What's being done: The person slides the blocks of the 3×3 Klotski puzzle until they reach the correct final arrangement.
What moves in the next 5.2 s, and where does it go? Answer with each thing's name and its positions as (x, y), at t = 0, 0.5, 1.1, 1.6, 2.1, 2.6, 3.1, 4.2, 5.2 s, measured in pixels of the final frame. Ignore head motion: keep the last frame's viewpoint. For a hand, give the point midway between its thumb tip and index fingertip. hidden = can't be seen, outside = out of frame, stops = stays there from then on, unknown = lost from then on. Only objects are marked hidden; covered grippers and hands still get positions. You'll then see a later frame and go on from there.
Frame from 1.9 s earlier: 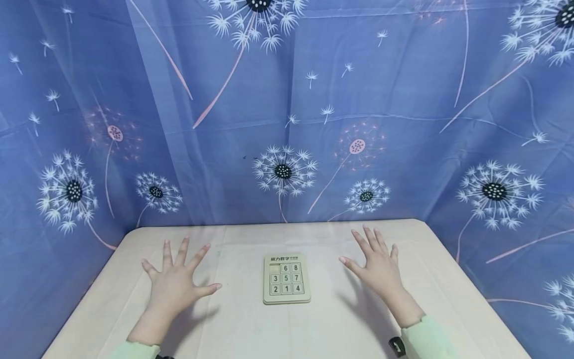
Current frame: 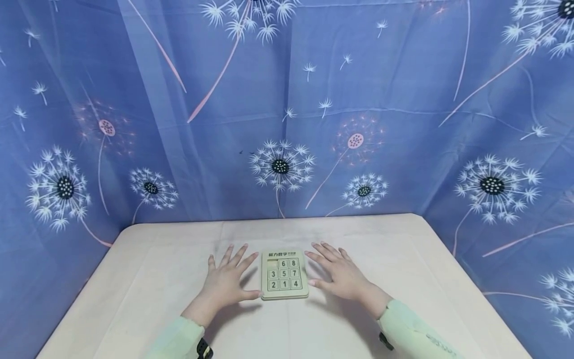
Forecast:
left hand: (263, 273) (267, 272) (273, 273) stops
right hand: (311, 265) (307, 266) (299, 267) unknown

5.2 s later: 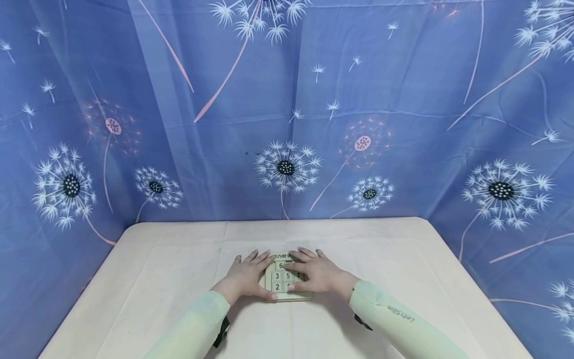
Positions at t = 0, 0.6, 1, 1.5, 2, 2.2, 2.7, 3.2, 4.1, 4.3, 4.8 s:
right hand: (288, 276) (287, 275) (285, 276) (285, 275) (286, 274) (288, 273) (298, 271) (305, 274) stops

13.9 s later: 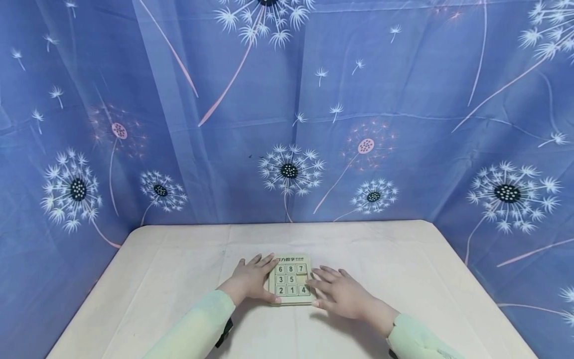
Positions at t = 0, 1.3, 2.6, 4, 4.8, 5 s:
number 4 tile: (303, 290) (303, 290) (303, 288) (302, 281) stops
right hand: (312, 291) (311, 304) (311, 301) (310, 294) stops

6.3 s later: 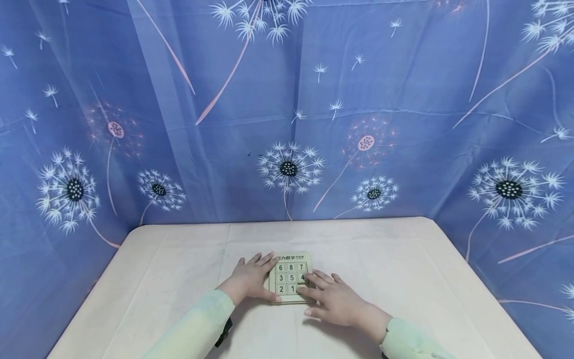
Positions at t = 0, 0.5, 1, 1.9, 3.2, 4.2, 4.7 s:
number 1 tile: (292, 289) (292, 289) (297, 289) hidden (304, 289) hidden hidden

